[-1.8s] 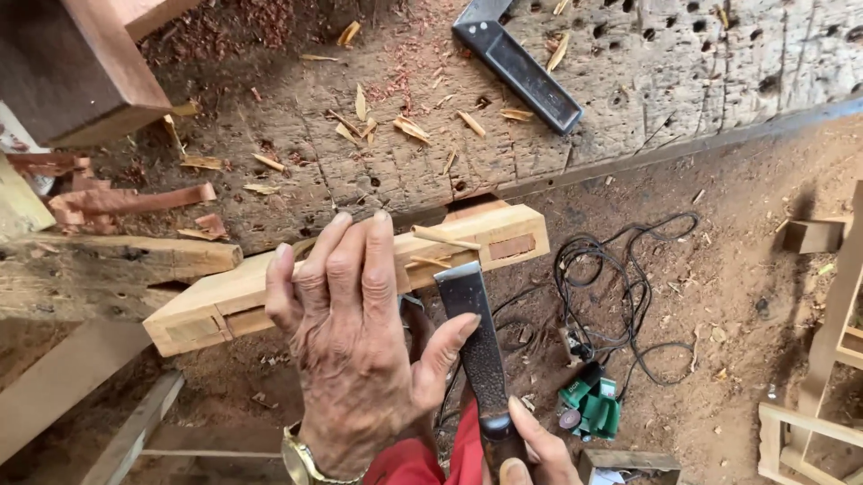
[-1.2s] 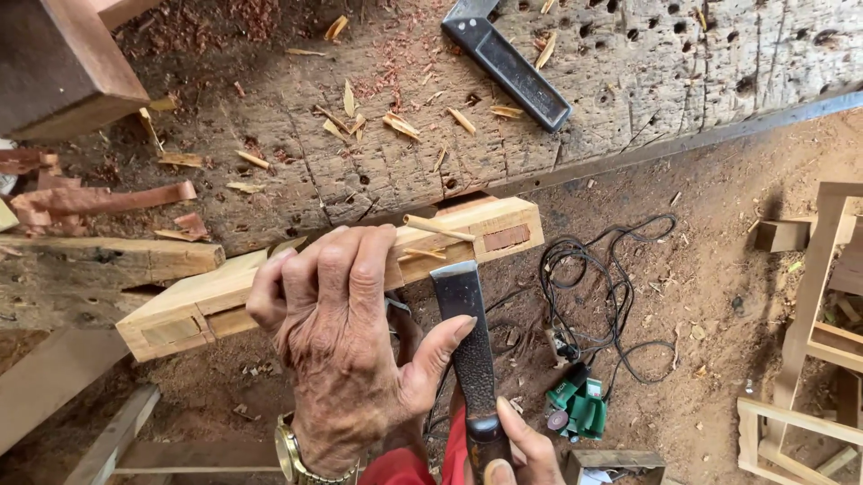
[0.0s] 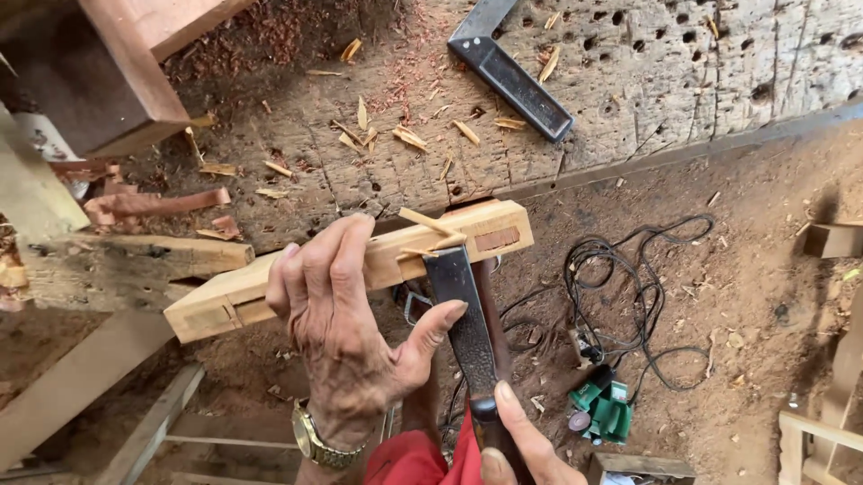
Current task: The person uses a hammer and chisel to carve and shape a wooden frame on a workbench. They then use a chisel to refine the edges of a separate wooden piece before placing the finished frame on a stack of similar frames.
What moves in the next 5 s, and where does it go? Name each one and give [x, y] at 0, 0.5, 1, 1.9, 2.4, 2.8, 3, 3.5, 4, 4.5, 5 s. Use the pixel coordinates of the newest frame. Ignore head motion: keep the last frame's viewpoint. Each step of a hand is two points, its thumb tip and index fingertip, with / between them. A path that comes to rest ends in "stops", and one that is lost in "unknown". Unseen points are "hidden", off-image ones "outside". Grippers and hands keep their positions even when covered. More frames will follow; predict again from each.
wide chisel with dark handle: [477, 375] [492, 380] [486, 370] [759, 384] [546, 377] [489, 351] [487, 364] [721, 413] [704, 432] [791, 399] [813, 373]
square wooden frame: [351, 269] [359, 273] [354, 261] [358, 272] [358, 272] [366, 262] [372, 264] [354, 254] [365, 213] [359, 266] [342, 259]
thin wood sliver: [429, 222] [429, 222] [429, 222] [447, 194] [387, 175] [326, 156] [326, 156] hidden hidden hidden hidden
left hand: [467, 305]/[361, 218] [474, 318]/[356, 219] [468, 298]/[375, 226] [472, 248]/[437, 172] [364, 177]/[361, 190] [485, 333]/[378, 225] [484, 329]/[385, 238] [429, 247]/[417, 227] [427, 195]/[413, 200] [322, 295]/[283, 229] [335, 261]/[346, 249]
right hand: [491, 462]/[507, 416] [511, 447]/[523, 399] [494, 431]/[513, 381] [767, 472]/[746, 405] [568, 451]/[578, 389] [499, 420]/[509, 364] [493, 439]/[508, 381] outside/[750, 439] outside/[712, 439] [776, 453]/[800, 398] [775, 435]/[782, 415]

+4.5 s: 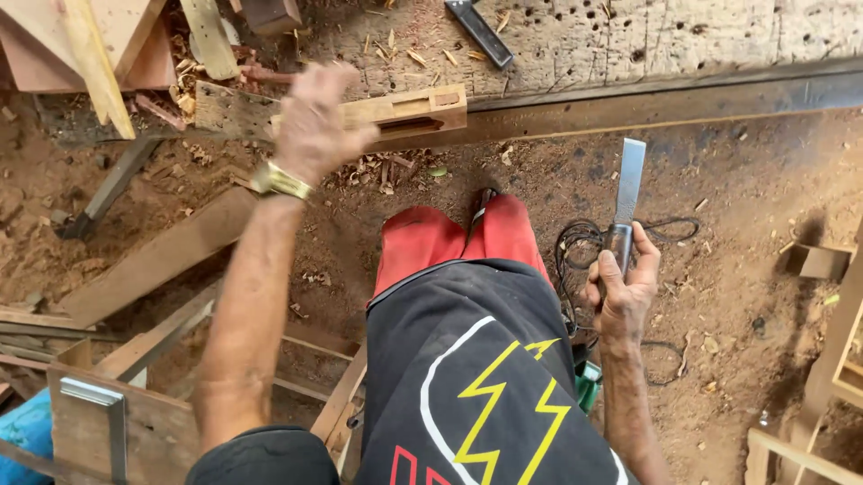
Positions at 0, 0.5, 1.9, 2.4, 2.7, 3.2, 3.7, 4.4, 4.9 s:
wide chisel with dark handle: [623, 220] [646, 204] outside outside outside outside outside outside outside
square wooden frame: [371, 115] [365, 126] outside outside outside outside outside outside outside
left hand: [348, 118]/[334, 65] [360, 122]/[366, 105] outside outside [724, 10]/outside [749, 20]/outside outside outside outside
right hand: [609, 251]/[634, 226] [611, 242]/[624, 240] [829, 168]/[833, 175] outside outside outside outside outside outside

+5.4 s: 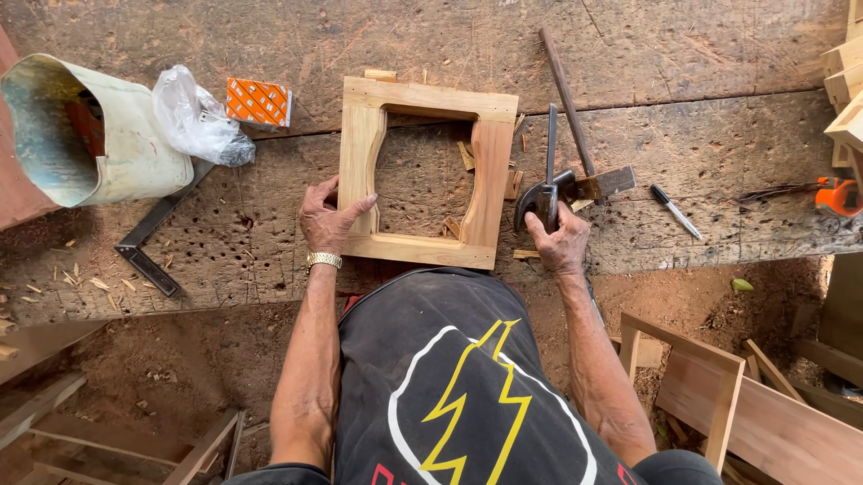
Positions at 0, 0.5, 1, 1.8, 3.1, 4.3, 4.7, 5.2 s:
wide chisel with dark handle: [550, 175] [546, 174] [543, 183] [250, 229] [146, 221] stops
square wooden frame: [426, 172] [428, 170] [426, 168] [412, 165] [333, 82] [307, 18] [293, 16] [318, 2]
claw hammer with black grip: [546, 202] [546, 202] [546, 202] [546, 202] [546, 202] [496, 210] [493, 226] [675, 232]
left hand: [375, 200]/[341, 178] [305, 192]/[318, 193] [378, 204]/[339, 200] [266, 239]/[246, 233] [388, 200]/[376, 172] [422, 75]/[389, 54] [425, 63]/[387, 37] [437, 41]/[399, 14]
right hand: [528, 214]/[540, 212] [530, 212]/[541, 206] [532, 214]/[540, 207] [471, 241]/[505, 223] [465, 165]/[473, 140] [463, 211]/[495, 199] [483, 231]/[508, 219] [641, 225]/[677, 227]

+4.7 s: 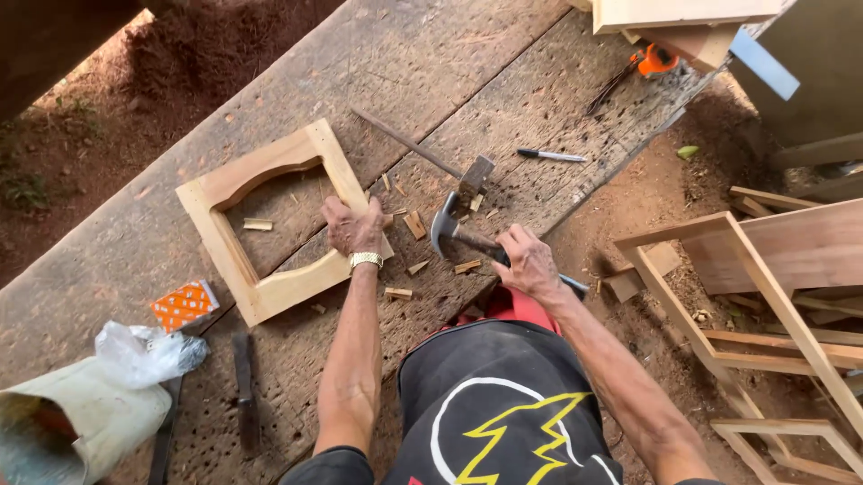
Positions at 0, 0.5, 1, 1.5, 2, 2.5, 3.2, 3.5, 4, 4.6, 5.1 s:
square wooden frame: [283, 221] [301, 199] [311, 212] stops
square wooden frame: [684, 11] [684, 11] [684, 11] [667, 12] [640, 55] [470, 176] [477, 145] [479, 163] [473, 151] [410, 167] [417, 189]
claw hammer with black grip: [496, 252] [597, 147] [624, 102] stops
wooden marking gauge with long stem: [438, 162] [438, 162] [438, 162] [501, 99] [518, 69] stops
left hand: [373, 199]/[342, 204] [371, 185]/[340, 191] [450, 145]/[408, 155] [495, 119]/[484, 110] [392, 188]/[355, 196] [398, 180]/[367, 187] [385, 218]/[403, 228] [396, 225]/[409, 227] [417, 233]/[423, 224] [425, 229]/[417, 230] [402, 228]/[414, 237]
right hand: [495, 263]/[501, 239] [581, 167]/[600, 147] [635, 81]/[667, 58] [644, 74]/[658, 11] [680, 132]/[663, 94] [583, 230]/[528, 178] [641, 11]/[517, 52] [591, 10]/[481, 56] [541, 54]/[481, 45] [510, 119]/[496, 85] [527, 142]/[538, 81]

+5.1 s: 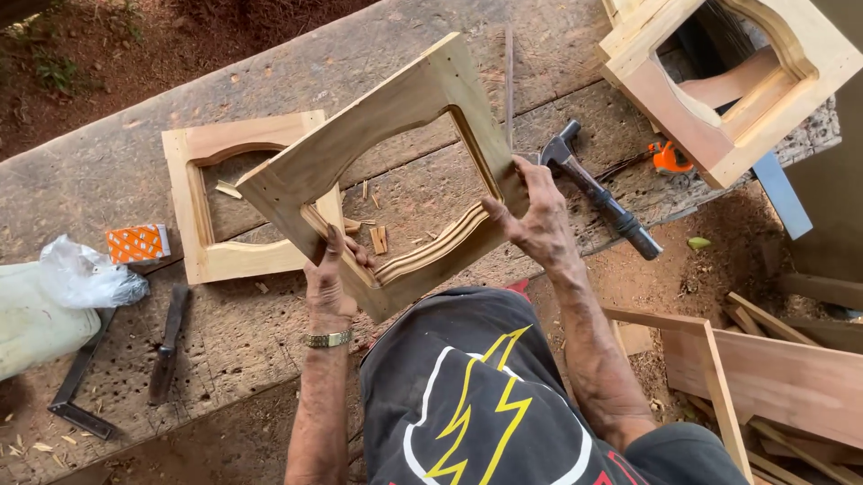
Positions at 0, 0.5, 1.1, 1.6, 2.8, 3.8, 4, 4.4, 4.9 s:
square wooden frame: [387, 182] [419, 214] [435, 228] [471, 243] [432, 226] [430, 215] [422, 219] [420, 222] [420, 232]
left hand: [332, 235]/[345, 243] [307, 231]/[354, 234] [316, 258]/[347, 240] [361, 273]/[383, 248] [246, 279]/[325, 260] [365, 223]/[345, 206] [368, 230]/[338, 210] [368, 235]/[331, 217] [374, 239]/[329, 222]
right hand: [484, 205]/[522, 151] [507, 229]/[516, 204] [509, 245]/[517, 216] [508, 254]/[518, 232] [489, 224]/[512, 206] [493, 218]/[516, 196] [485, 217]/[505, 196] [480, 215]/[496, 195] [472, 220]/[486, 204]

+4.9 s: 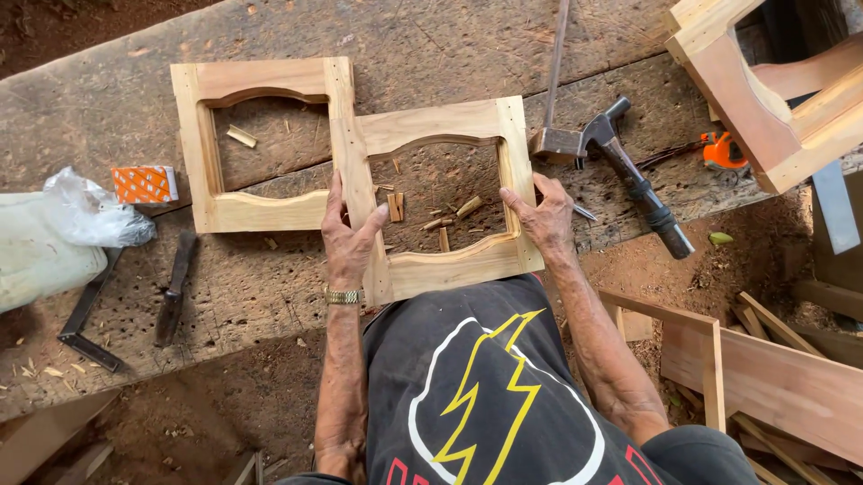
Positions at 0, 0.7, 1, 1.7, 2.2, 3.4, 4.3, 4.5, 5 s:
square wooden frame: [438, 199] [449, 192] [448, 191] [457, 177] [458, 178] [455, 184] [458, 215] [433, 206] [477, 273]
left hand: [381, 204]/[333, 169] [401, 209]/[352, 162] [399, 203]/[353, 163] [345, 171]/[366, 150] [348, 173]/[366, 155] [370, 176]/[365, 157] [410, 232]/[377, 190] [397, 250]/[385, 201] [437, 253]/[454, 238]
right hand: [502, 194]/[525, 175] [564, 206]/[573, 193] [565, 200]/[576, 192] [565, 200]/[577, 193] [565, 200]/[577, 193] [563, 206]/[577, 198] [566, 341]/[587, 341] [496, 420]/[503, 422] [346, 421]/[346, 422]

